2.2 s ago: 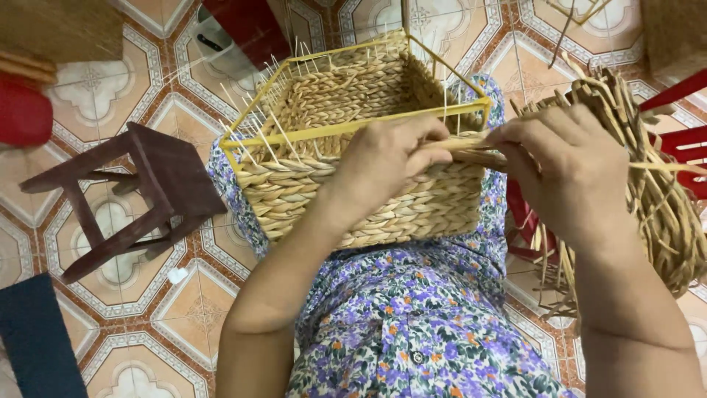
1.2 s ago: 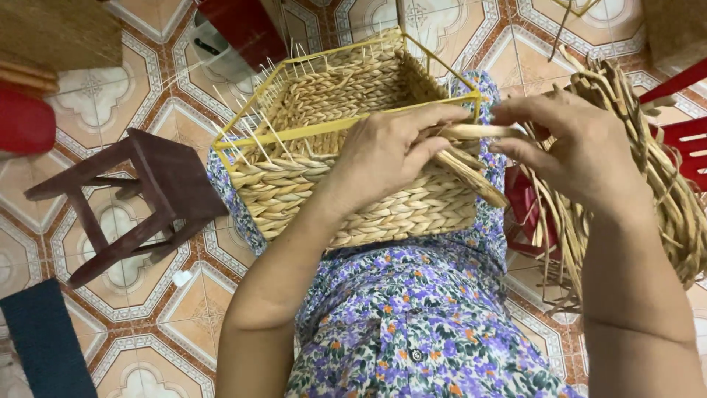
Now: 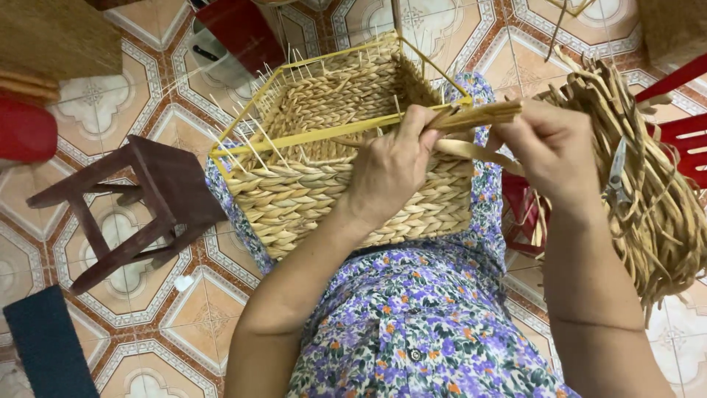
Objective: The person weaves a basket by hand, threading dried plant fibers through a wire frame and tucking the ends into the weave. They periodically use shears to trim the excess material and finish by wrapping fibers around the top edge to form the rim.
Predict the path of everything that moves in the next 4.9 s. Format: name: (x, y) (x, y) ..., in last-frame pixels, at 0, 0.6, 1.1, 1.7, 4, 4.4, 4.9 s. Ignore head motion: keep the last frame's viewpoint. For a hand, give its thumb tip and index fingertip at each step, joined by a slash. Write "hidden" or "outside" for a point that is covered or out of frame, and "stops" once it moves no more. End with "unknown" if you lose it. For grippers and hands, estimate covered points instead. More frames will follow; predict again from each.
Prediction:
tapered dried fiber strand: (481, 153) (454, 156) (472, 168) (460, 164) (465, 187) stops
short thick dried fiber strand: (477, 115) (496, 121) (470, 129) (492, 129) (483, 130) (458, 127) (473, 127)
long dried fiber strand: hidden hidden hidden hidden (645, 195) (613, 173) (588, 163)
left hand: (435, 131)/(430, 122) (447, 127)/(448, 121) (453, 123)/(460, 104) (450, 121)/(450, 113) (443, 126)/(441, 111) (432, 148)/(434, 141) (439, 157)/(437, 146)
right hand: (499, 119)/(486, 113) (457, 161)/(463, 148) (477, 132)/(490, 127) (464, 185)/(477, 171) (663, 193)/(639, 162) (476, 134)/(477, 111) (449, 136)/(450, 120)

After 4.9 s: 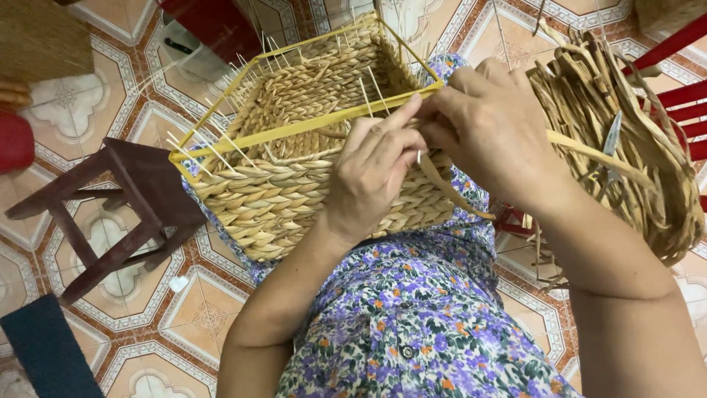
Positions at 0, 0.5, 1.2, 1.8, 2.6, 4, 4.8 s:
metal shears: (606, 157) (606, 157) (606, 157) (606, 157) (606, 157) (608, 167) (509, 204)
tapered dried fiber strand: (442, 184) (420, 168) (441, 82) (439, 213) (480, 89) (493, 94) (480, 87)
short thick dried fiber strand: (455, 116) (471, 115) (467, 126) (464, 135) (463, 125) (461, 133) (461, 126)
long dried fiber strand: (574, 146) (538, 140) (546, 184) (507, 174) (507, 191) (506, 228) (488, 202)
left hand: (419, 151)/(415, 141) (422, 114)/(417, 107) (440, 147)/(433, 134) (434, 116)/(429, 97) (299, 114)/(286, 93) (430, 117)/(436, 100) (450, 131)/(443, 108)
right hand: (428, 128)/(428, 112) (431, 200)/(439, 188) (443, 105)/(447, 90) (448, 90)/(457, 69) (509, 72)/(500, 80) (575, 192)/(604, 182) (485, 226)/(502, 182)

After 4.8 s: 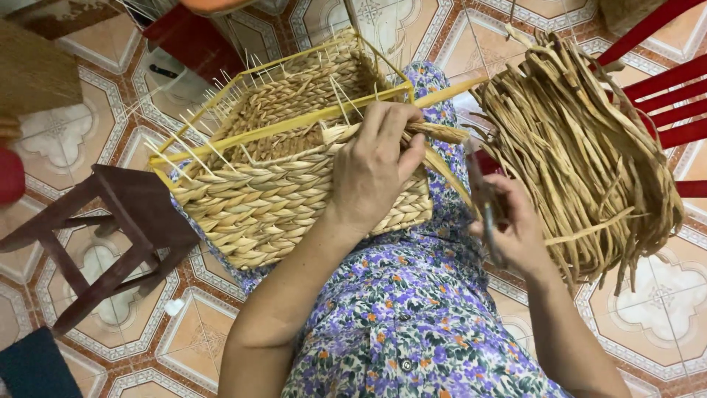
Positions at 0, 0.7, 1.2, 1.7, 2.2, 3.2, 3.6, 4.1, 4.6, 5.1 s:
woven basket with yellow wire frame: (298, 153) (293, 156) (294, 157) (296, 155) (297, 157) (266, 177) (314, 170) (318, 135) (303, 136) (307, 140)
metal shears: (484, 205) (438, 167) (512, 166) (560, 160) stops
tapered dried fiber strand: (447, 94) (448, 98) (444, 99) (449, 109) (427, 120) (403, 90) (319, 196) (265, 214) (276, 209) (258, 214)
long dried fiber strand: (470, 205) (526, 245) (487, 222) (493, 226) (571, 145) (455, 47) (282, 55) (349, 113) (365, 163) (305, 81)
left hand: (423, 138)/(414, 116) (411, 134)/(395, 116) (406, 129)/(394, 110) (410, 119)/(401, 102) (399, 119)/(404, 107) (342, 75)/(333, 83) (79, 197)/outside (175, 175)/(166, 159) (186, 173)/(184, 166) (182, 173)/(180, 168)
right hand: (468, 228)/(482, 184) (424, 200)/(447, 154) (496, 158)/(511, 136) (511, 146)/(506, 136) (433, 132)/(431, 101) (426, 153)/(423, 134) (461, 53)/(446, 36) (424, 111)/(442, 96) (372, 146)/(364, 132) (213, 158)/(219, 156)

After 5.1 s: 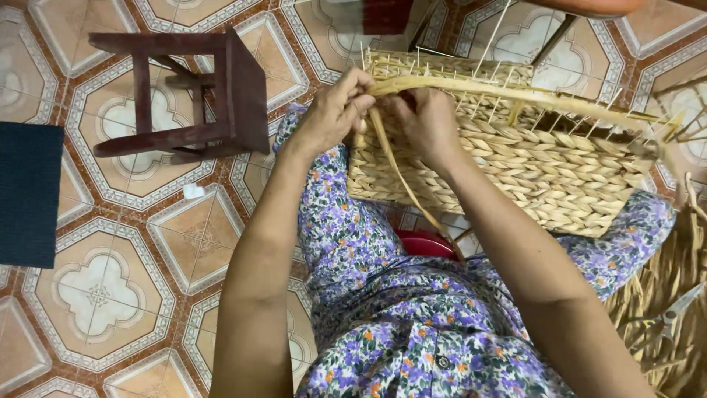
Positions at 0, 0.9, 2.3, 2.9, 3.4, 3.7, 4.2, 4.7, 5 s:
tapered dried fiber strand: (400, 177) (391, 176) (499, 55) (441, 114) (453, 112) (486, 155) (422, 124) (444, 170) (438, 160)
long dried fiber strand: (519, 95) (499, 132) (629, 174) (489, 203) (474, 167) (555, 139) (506, 65) (543, 108) (521, 116)
left hand: (371, 96)/(370, 90) (371, 85)/(380, 89) (389, 86)/(391, 89) (393, 79)/(394, 86) (393, 84)/(387, 88) (410, 110)/(411, 109) (400, 95)/(396, 93) (413, 88)/(420, 95) (423, 101)/(429, 97)
right hand: (398, 101)/(400, 102) (502, 147)/(511, 143) (404, 105)/(403, 107) (453, 127)/(469, 127) (456, 172)/(456, 153) (634, 180)/(625, 154) (442, 114)/(439, 88) (440, 124)/(448, 94) (534, 120)/(550, 108)

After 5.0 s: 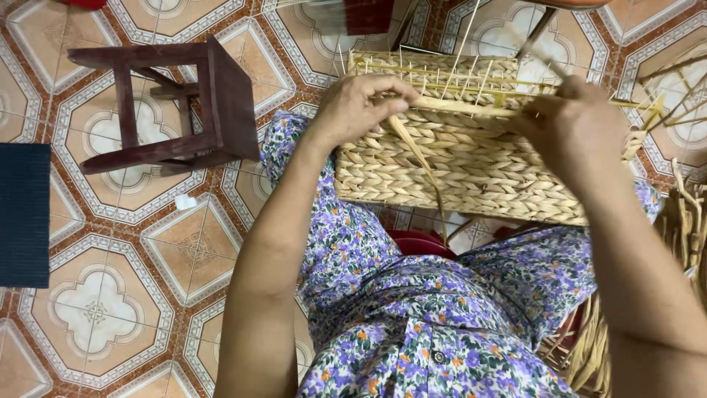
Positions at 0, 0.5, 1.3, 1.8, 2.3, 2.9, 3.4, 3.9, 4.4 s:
tapered dried fiber strand: (420, 158) (421, 165) (431, 158) (479, 52) (446, 98) (495, 126) (450, 123) (475, 153) (469, 157)
long dried fiber strand: (497, 112) (519, 153) (537, 148) (552, 147) (547, 191) (509, 178) (539, 150) (577, 85) (540, 139)
left hand: (401, 101)/(408, 97) (391, 87)/(398, 86) (399, 89)/(393, 89) (413, 94)/(404, 96) (415, 98)/(414, 101) (413, 88)/(416, 87) (425, 110)/(433, 92) (422, 91)/(426, 92) (439, 106)/(443, 103)
right hand: (510, 115)/(525, 103) (607, 192)/(604, 195) (449, 165)/(452, 155) (448, 100)/(447, 94) (446, 104)/(458, 83) (537, 149)/(556, 144) (489, 152)/(495, 148) (464, 92)/(455, 81) (497, 123)/(510, 104)

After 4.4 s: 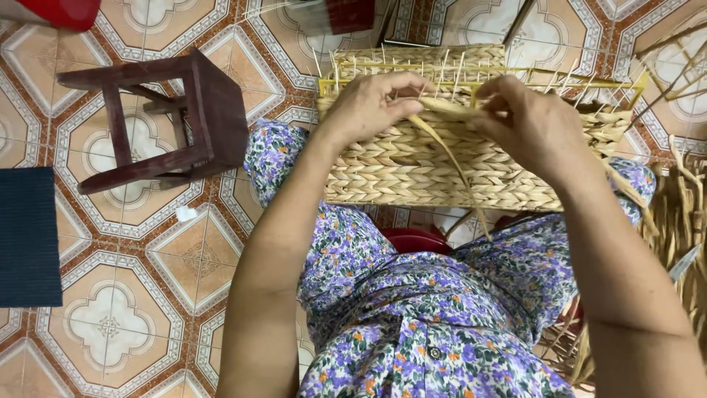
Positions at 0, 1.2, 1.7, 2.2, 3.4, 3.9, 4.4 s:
woven basket with yellow wire frame: (470, 133) (470, 131) (468, 131) (477, 131) (482, 129) (486, 128) (492, 124)
tapered dried fiber strand: (447, 153) (443, 90) (467, 102) (488, 108) stops
long dried fiber strand: (519, 127) (560, 177) (496, 157) (523, 165) (513, 198) stops
left hand: (416, 102)/(420, 99) (424, 95)/(424, 94) (430, 98)/(434, 96) (331, 91)/(331, 79) (316, 106)/(305, 79) (324, 104)/(312, 77) (370, 111)/(367, 102)
right hand: (475, 115)/(486, 93) (442, 100)/(439, 84) (478, 108)/(492, 99) (548, 144)/(549, 142) outside unknown

